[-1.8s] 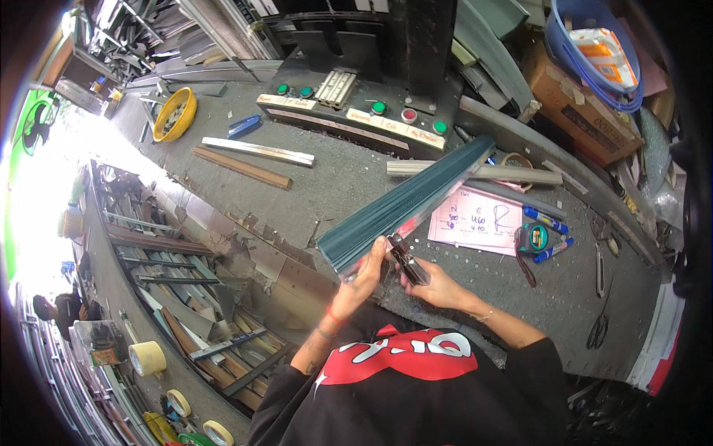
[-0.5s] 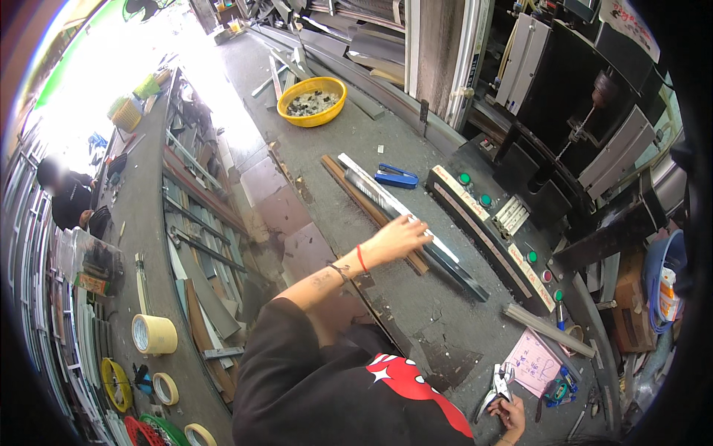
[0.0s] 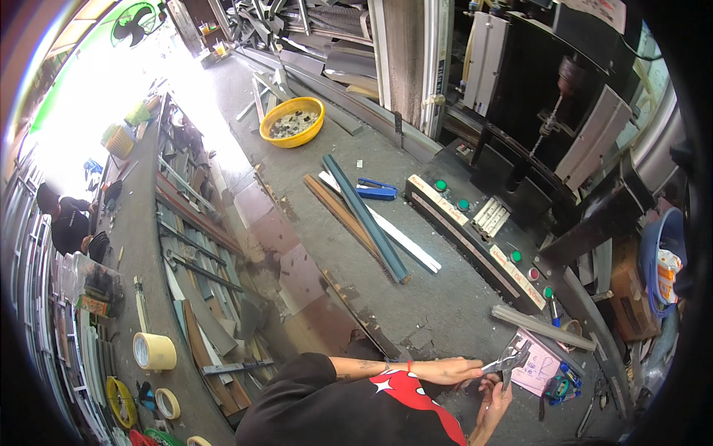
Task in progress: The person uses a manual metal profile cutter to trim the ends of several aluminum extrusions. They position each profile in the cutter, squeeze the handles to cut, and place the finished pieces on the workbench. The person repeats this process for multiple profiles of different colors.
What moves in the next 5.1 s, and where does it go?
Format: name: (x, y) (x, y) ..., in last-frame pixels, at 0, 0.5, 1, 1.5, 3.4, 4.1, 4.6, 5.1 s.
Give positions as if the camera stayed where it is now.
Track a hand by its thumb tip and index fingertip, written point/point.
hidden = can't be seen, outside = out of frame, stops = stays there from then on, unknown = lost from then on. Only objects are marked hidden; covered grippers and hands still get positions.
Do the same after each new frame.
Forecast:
metal hand cutter pliers: (505, 366) (525, 391) (569, 387) (576, 356) (554, 354) (551, 347) (554, 346) (551, 352)
beige and silver profile strip bundle: (544, 328) (544, 328) (544, 327) (511, 336) (498, 443) (498, 443) (498, 443) (463, 353)
left hand: (481, 371)/(479, 376) (507, 383)/(505, 382) (515, 328)/(525, 311) (473, 344)/(476, 331) unknown
right hand: (500, 382)/(497, 375) (511, 418)/(518, 393) (557, 395)/(559, 376) (564, 363)/(552, 366) (545, 360)/(540, 349) (532, 368)/(533, 356) (543, 359)/(536, 348) (542, 363)/(535, 353)

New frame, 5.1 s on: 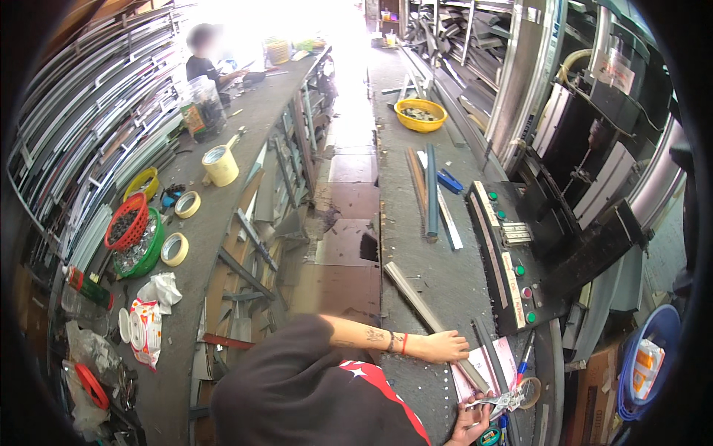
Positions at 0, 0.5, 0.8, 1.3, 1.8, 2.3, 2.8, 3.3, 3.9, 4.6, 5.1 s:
metal hand cutter pliers: (500, 404) (500, 405) (503, 407) (500, 406) (501, 406) (491, 397) (491, 399) (493, 390) (478, 403) (475, 403) (485, 400)
beige and silver profile strip bundle: (436, 327) (435, 328) (434, 328) (433, 330) (437, 328) (433, 327) (430, 326) (426, 322) (424, 336) (434, 344) (433, 340)
left hand: (451, 361)/(461, 354) (454, 366)/(465, 355) (449, 372)/(466, 366) (441, 375)/(459, 374) (454, 371)/(472, 361) (466, 371)/(474, 365) (469, 381)/(482, 373) (458, 382)/(471, 380) (406, 411)/(419, 412) (432, 357)/(451, 354) (449, 355)/(446, 349)
right hand: (486, 408)/(486, 395) (491, 405)/(491, 392) (489, 408)/(491, 396) (487, 406)/(490, 395) (481, 408)/(486, 396) (466, 404)/(478, 394) (467, 405)/(477, 394) (469, 409)/(478, 397) (459, 412)/(469, 398) (459, 410)/(469, 394) (458, 406)/(477, 390)

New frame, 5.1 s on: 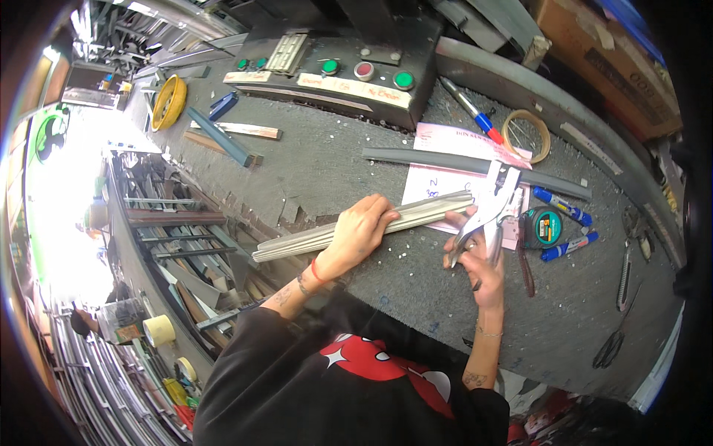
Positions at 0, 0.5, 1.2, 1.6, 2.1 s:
metal hand cutter pliers: (490, 210) (488, 260) hidden hidden hidden
beige and silver profile strip bundle: (362, 227) (344, 233) (302, 278) hidden hidden
left hand: (397, 215)/(388, 214) (408, 243)/(406, 226) (332, 381)/(313, 372) (343, 439)/(321, 424) (339, 436)/(318, 428)
right hand: (466, 255)/(469, 208) (497, 287)/(513, 249) (358, 361)/(339, 381) (315, 376)/(321, 410) (313, 382)/(319, 416)

